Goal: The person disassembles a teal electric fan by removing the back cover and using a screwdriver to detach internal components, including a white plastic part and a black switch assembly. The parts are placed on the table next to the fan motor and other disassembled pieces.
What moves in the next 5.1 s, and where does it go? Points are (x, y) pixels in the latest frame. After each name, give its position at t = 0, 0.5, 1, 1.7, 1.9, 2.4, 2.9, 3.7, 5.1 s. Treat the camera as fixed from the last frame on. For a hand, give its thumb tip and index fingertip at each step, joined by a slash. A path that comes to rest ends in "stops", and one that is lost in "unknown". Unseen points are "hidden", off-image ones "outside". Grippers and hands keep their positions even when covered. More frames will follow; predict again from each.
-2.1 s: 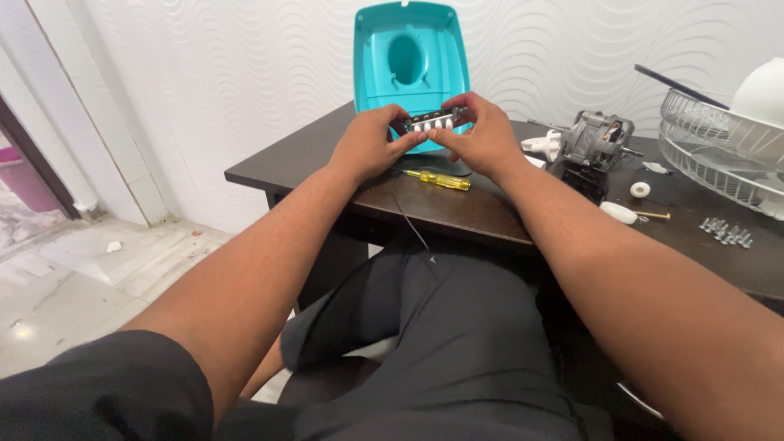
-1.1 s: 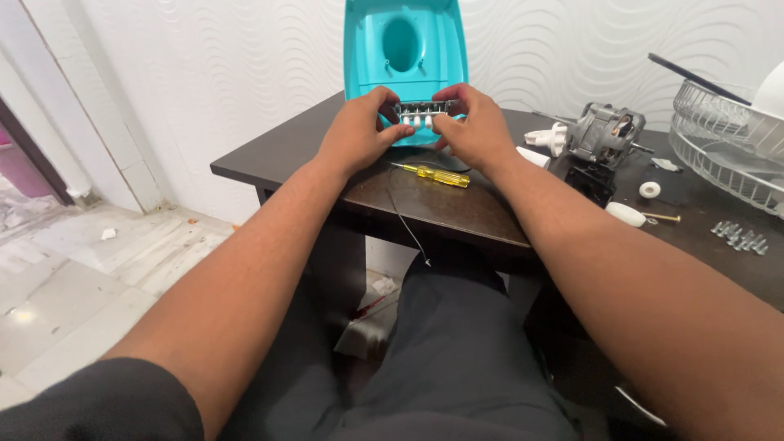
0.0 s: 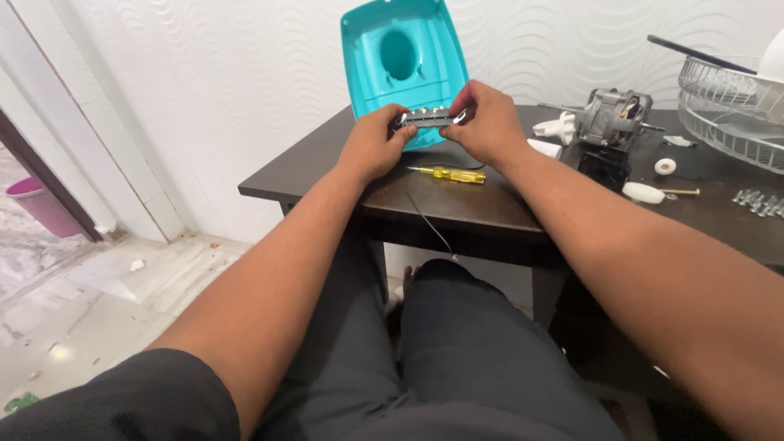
black switch assembly with white buttons: (429, 119) (428, 111) (431, 107) (434, 106) (435, 104) (429, 97) (429, 101) (427, 105) (430, 127)
left hand: (414, 128)/(406, 111) (412, 122)/(407, 104) (401, 116)/(409, 102) (401, 116)/(406, 104) (400, 114)/(406, 106) (396, 111)/(402, 95) (394, 111)/(406, 99) (393, 113)/(407, 101) (400, 114)/(408, 107)
right hand: (444, 132)/(459, 114) (444, 126)/(452, 101) (455, 110)/(462, 96) (465, 100)/(467, 99) (466, 97)/(465, 98) (467, 84)/(460, 94) (465, 89)/(465, 93) (461, 88)/(449, 91) (452, 111)/(455, 128)

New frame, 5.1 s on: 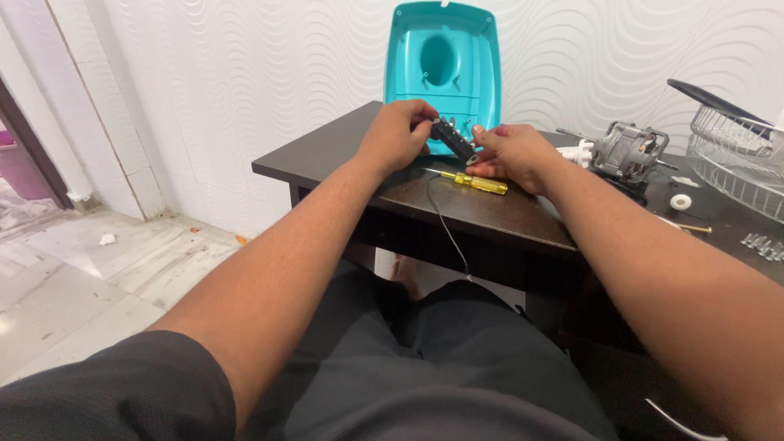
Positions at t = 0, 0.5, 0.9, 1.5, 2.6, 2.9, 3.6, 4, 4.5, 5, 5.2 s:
black switch assembly with white buttons: (453, 140) (456, 126) (456, 133) (453, 118) (452, 124) (451, 124) (446, 130) (445, 132) (439, 140) (447, 142) (450, 144)
left hand: (427, 123)/(435, 118) (441, 130)/(433, 129) (444, 131)/(429, 139) (437, 121)/(425, 127) (432, 132)/(424, 122) (433, 132)/(425, 122) (431, 129)/(425, 113) (446, 131)/(436, 114) (444, 146)/(440, 120) (442, 149)/(444, 121) (439, 153)/(446, 123)
right hand: (477, 127)/(476, 145) (480, 122)/(485, 127) (479, 128)/(481, 130) (486, 112)/(484, 118) (473, 136)/(478, 118) (476, 135)/(483, 116) (470, 120)/(461, 126) (466, 127)/(467, 118) (454, 152)/(451, 139) (452, 155)/(459, 136) (454, 161)/(459, 137)

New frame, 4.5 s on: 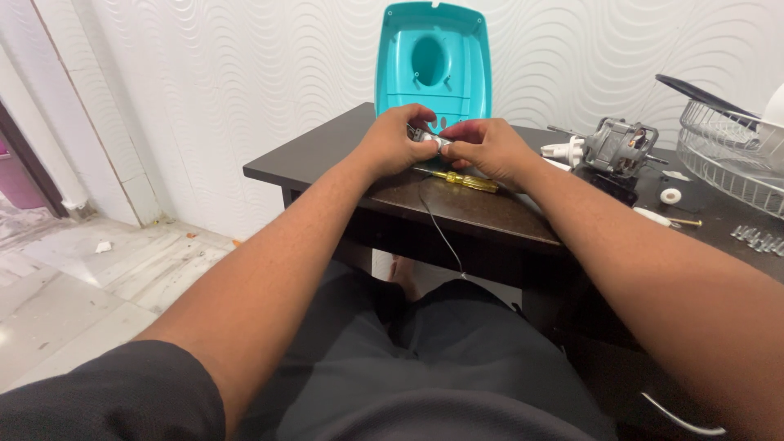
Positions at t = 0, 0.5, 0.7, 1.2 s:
black switch assembly with white buttons: (431, 140) (440, 142) (442, 144) (450, 144)
left hand: (437, 146)/(432, 120) (435, 149)/(436, 121) (431, 153)/(438, 123) (437, 162)/(437, 125)

